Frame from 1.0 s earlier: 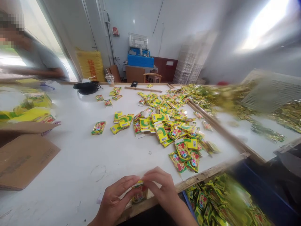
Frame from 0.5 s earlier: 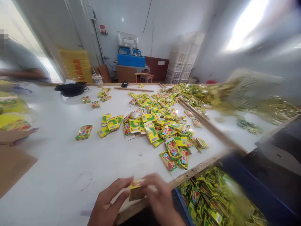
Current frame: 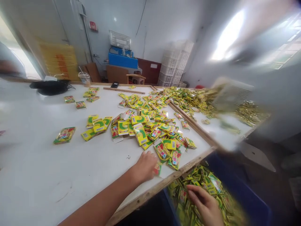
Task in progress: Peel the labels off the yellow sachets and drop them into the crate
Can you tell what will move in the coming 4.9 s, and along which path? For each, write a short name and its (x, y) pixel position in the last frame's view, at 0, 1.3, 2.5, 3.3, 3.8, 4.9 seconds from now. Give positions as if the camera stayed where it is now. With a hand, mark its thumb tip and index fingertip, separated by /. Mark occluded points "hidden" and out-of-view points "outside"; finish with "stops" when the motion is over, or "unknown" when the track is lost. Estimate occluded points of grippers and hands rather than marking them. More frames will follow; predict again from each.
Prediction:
yellow-green sachet pack: (156, 167) (110, 202) (109, 204) (111, 197) (114, 199) hidden
yellow-green sachet pack: (162, 151) (162, 151) (162, 151) (162, 151) (162, 151) (115, 190)
left hand: (151, 172)/(156, 167) (114, 187)/(114, 185) (106, 199)/(112, 188) (110, 183)/(113, 178) (112, 194)/(116, 185) (110, 189)/(119, 183)
right hand: (189, 193)/(187, 189) (120, 187)/(116, 183) (115, 196)/(114, 190) (117, 180)/(116, 178) (121, 188)/(120, 184) (128, 184)/(126, 185)

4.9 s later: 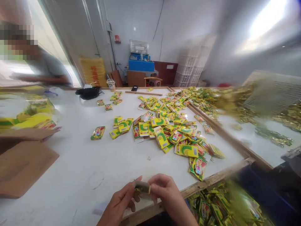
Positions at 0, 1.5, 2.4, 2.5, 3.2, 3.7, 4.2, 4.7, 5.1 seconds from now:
yellow-green sachet pack: (142, 188) (138, 198) hidden hidden hidden hidden hidden hidden hidden
yellow-green sachet pack: (161, 137) (161, 137) (156, 174) (151, 176) (147, 200) (145, 192) (147, 196) (151, 194) hidden
left hand: (136, 186)/(143, 181) (136, 194)/(142, 185) (156, 178)/(154, 175) (152, 190)/(150, 185) (150, 197)/(149, 201) (143, 177)/(144, 172) (141, 192)/(145, 182) (146, 197)/(152, 185) (176, 189)/(178, 188)
right hand: (152, 184)/(150, 185) (145, 192)/(143, 188) (167, 179)/(167, 168) (153, 179)/(152, 170) (153, 201)/(149, 190) (151, 177)/(149, 175) (151, 187)/(150, 182) (162, 192)/(158, 189) (232, 179)/(234, 175)

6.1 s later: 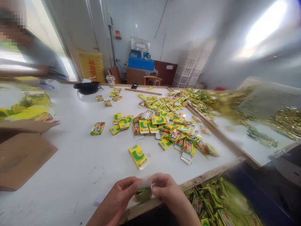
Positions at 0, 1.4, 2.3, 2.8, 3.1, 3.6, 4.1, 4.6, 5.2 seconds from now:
yellow-green sachet pack: (139, 156) (139, 156) (138, 155) (141, 188) (143, 187) (143, 188) (142, 189) (143, 187) (144, 191)
left hand: (140, 182)/(144, 182) (141, 182)/(144, 177) (141, 171)/(148, 161) (134, 178)/(138, 172) (141, 180)/(144, 175) (135, 184)/(131, 179) (135, 184)/(136, 183) (138, 180)/(140, 173) (140, 187)/(143, 181)
right hand: (151, 191)/(148, 184) (146, 182)/(147, 177) (195, 181)/(193, 174) (147, 177)/(145, 179) (152, 177)/(146, 174) (146, 178)/(146, 180) (146, 175)/(145, 178) (146, 175)/(143, 173) (147, 182)/(147, 179)

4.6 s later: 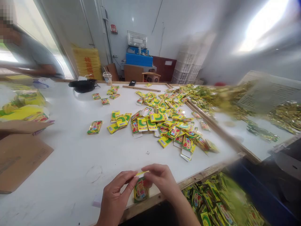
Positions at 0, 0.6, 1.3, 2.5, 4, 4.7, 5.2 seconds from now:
yellow-green sachet pack: (165, 141) (165, 141) (165, 141) (165, 141) (170, 156) (137, 188) (135, 188)
left hand: (137, 180)/(139, 172) (139, 186)/(142, 181) (142, 189)/(144, 181) (136, 197)/(140, 182) (169, 161)/(168, 154) (135, 185)/(138, 184) (133, 177)/(134, 172)
right hand: (145, 174)/(142, 172) (146, 182)/(146, 178) (148, 185)/(147, 184) (151, 187)/(150, 179) (202, 181)/(197, 174) (145, 182)/(140, 182) (141, 175)/(137, 173)

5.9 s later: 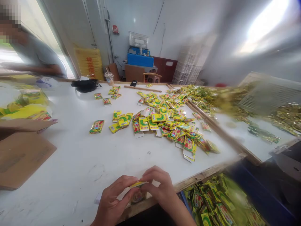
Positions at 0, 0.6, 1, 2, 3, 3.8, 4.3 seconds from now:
yellow-green sachet pack: (138, 191) (168, 179) hidden hidden hidden hidden hidden
yellow-green sachet pack: (189, 146) (189, 146) (189, 146) (154, 185) (149, 184) (177, 172) hidden
left hand: (134, 190)/(139, 181) (160, 176)/(168, 170) (187, 145)/(184, 143) (151, 184)/(153, 175) (147, 174)/(149, 169) (151, 161)/(153, 150) (144, 133)/(145, 130)
right hand: (142, 187)/(141, 182) (173, 176)/(171, 176) (249, 198)/(246, 194) (159, 180)/(156, 173) (153, 171)/(152, 170) (191, 173)/(190, 171) (205, 178)/(204, 174)

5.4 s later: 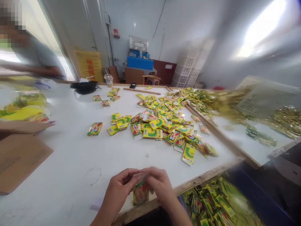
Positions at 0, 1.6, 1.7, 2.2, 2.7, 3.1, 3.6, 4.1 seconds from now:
yellow-green sachet pack: (150, 133) (160, 140) (158, 167) (132, 199) (127, 201) (121, 201) (121, 202) (122, 204)
left hand: (141, 177)/(141, 175) (161, 144)/(159, 138) (160, 160)/(160, 154) (130, 180)/(138, 177) (131, 187)/(129, 198) (117, 184)/(124, 180) (121, 190)/(123, 186) (120, 203)/(123, 192)
right hand: (145, 178)/(140, 175) (213, 190)/(212, 183) (194, 180)/(191, 173) (141, 183)/(139, 172) (133, 205)/(132, 190) (131, 180)/(126, 180) (129, 189)/(129, 184) (132, 194)/(127, 192)

